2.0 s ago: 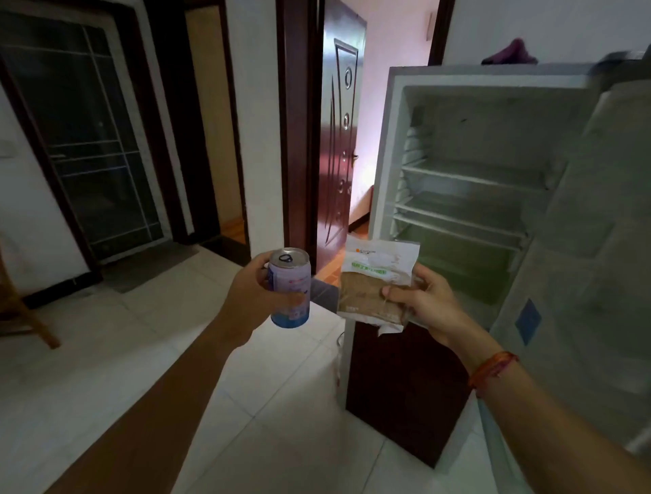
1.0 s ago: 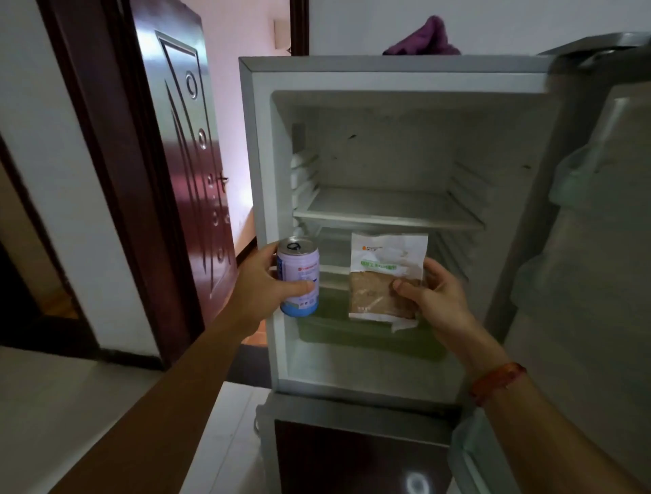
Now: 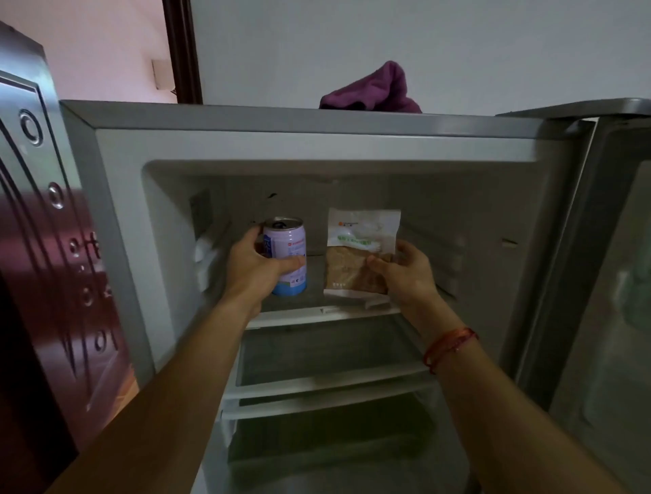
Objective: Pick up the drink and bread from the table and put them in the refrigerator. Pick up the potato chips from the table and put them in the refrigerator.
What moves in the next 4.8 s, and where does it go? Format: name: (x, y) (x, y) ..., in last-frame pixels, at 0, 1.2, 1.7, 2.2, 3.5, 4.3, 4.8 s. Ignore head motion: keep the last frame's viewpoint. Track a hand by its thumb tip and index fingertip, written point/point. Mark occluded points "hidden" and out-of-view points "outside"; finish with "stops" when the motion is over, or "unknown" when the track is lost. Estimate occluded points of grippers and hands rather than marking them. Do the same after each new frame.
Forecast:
packaged bread slice: (360, 255) (347, 239) stops
left hand: (302, 262)/(285, 232) (306, 253)/(294, 232) (303, 255)/(292, 234) (303, 256)/(291, 239) (310, 330)/(269, 284) outside/(211, 487) unknown
right hand: (368, 260)/(380, 244) (349, 246)/(357, 234) (346, 252)/(350, 240) (352, 254)/(374, 235) (361, 314)/(376, 269) outside/(458, 466) unknown

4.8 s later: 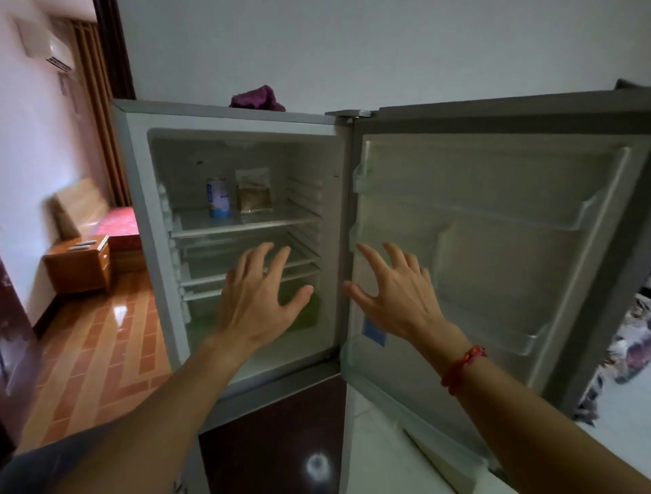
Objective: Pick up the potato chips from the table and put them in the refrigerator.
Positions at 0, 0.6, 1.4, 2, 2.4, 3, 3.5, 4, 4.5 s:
left hand: (309, 285)/(284, 249) (490, 324)/(466, 278) outside unknown
right hand: (344, 279)/(361, 238) (537, 334)/(568, 283) unknown

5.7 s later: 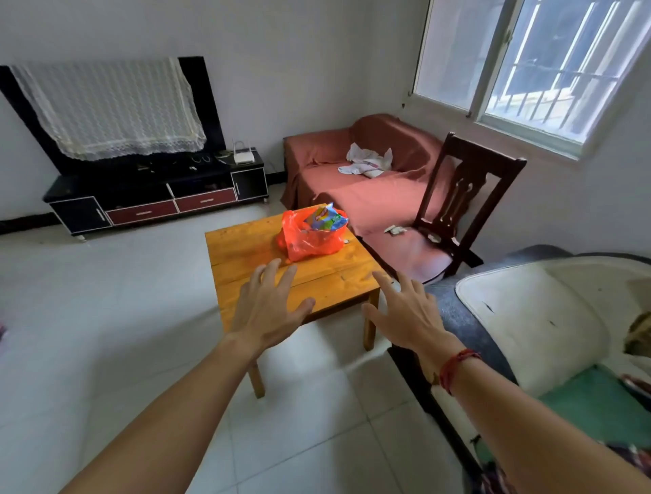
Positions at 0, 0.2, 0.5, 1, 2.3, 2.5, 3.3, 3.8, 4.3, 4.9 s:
blue Lay's potato chip bag: (327, 219) (327, 219) (327, 219) (327, 219) (324, 217) (325, 221) (321, 209) (301, 171) (258, 117) (238, 99)
left hand: (312, 297)/(293, 264) (318, 262)/(299, 237) (313, 237)/(298, 218) (304, 205)/(294, 195) (318, 211)/(309, 221) (321, 216)/(311, 224) (316, 208)/(313, 207) (297, 165)/(289, 170) (250, 121)/(245, 115) (231, 103)/(222, 94)
right hand: (364, 302)/(375, 268) (363, 270)/(373, 240) (350, 244)/(358, 221) (327, 213)/(336, 200) (329, 209)/(336, 206) (328, 211)/(334, 213) (325, 205)/(326, 203) (307, 172)/(309, 166) (270, 125)/(267, 116) (248, 108)/(247, 96)

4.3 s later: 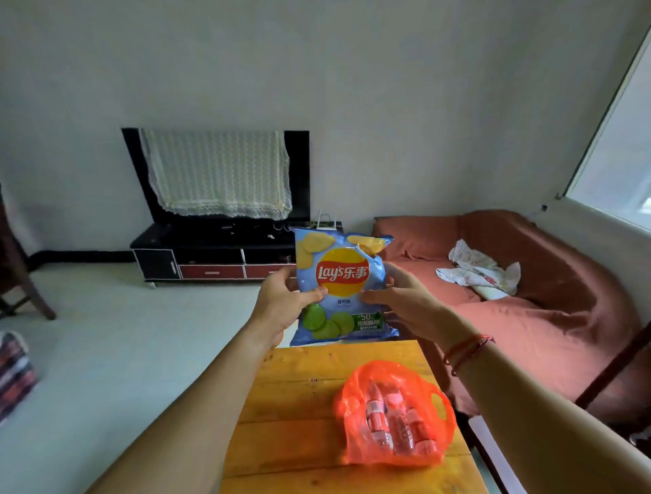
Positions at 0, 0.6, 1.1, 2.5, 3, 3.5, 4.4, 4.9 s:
blue Lay's potato chip bag: (342, 287) (309, 269) (241, 303) hidden hidden hidden hidden hidden
left hand: (326, 293)/(320, 277) (293, 275)/(281, 253) (221, 321)/(200, 292) unknown
right hand: (362, 303)/(360, 280) (324, 285)/(330, 254) (265, 313)/(258, 272) unknown

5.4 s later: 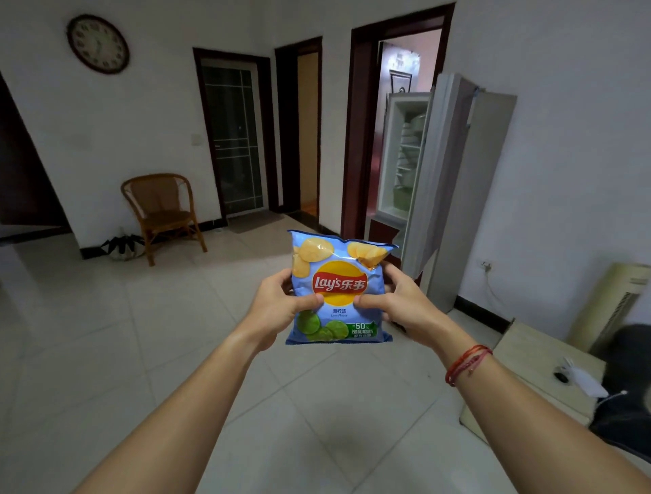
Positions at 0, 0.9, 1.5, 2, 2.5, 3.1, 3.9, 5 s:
blue Lay's potato chip bag: (339, 288) (322, 197) (313, 177) (325, 169) (360, 161) (392, 157) (389, 155) (417, 152)
left hand: (325, 298)/(318, 276) (316, 200)/(313, 192) (307, 180)/(307, 175) (320, 171)/(321, 168) (356, 163)/(358, 159) (388, 161)/(392, 156) (386, 154)/(397, 152) (417, 150)/(422, 143)
right hand: (352, 302)/(357, 269) (330, 203)/(332, 189) (318, 182)/(321, 171) (328, 173)/(334, 164) (363, 164)/(371, 155) (393, 162)/(403, 154) (386, 158)/(399, 150) (415, 154)/(426, 147)

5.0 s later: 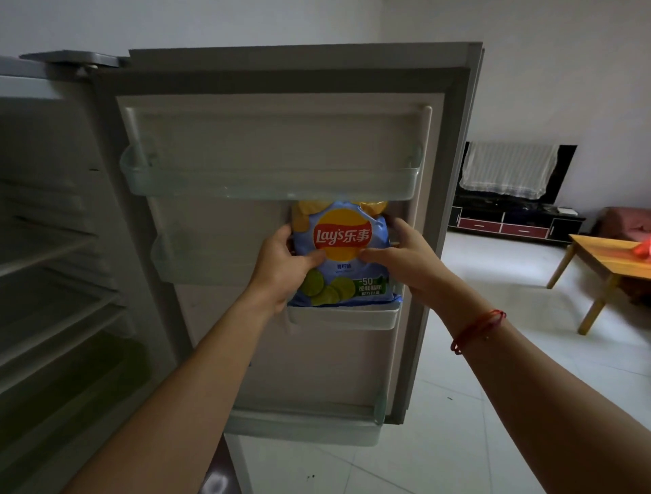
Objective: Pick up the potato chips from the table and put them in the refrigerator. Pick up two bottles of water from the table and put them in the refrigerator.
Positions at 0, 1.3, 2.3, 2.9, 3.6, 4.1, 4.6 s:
blue Lay's potato chip bag: (343, 253) (344, 263) (349, 268) (349, 268) (349, 268) (349, 268) hidden
left hand: (328, 250)/(320, 228) (321, 264)/(318, 254) (313, 343)/(279, 289) (426, 345)/(391, 289) outside/(615, 373) outside outside
right hand: (358, 256)/(367, 225) (364, 267)/(376, 254) (371, 327)/(395, 265) (481, 346)/(509, 282) outside outside outside

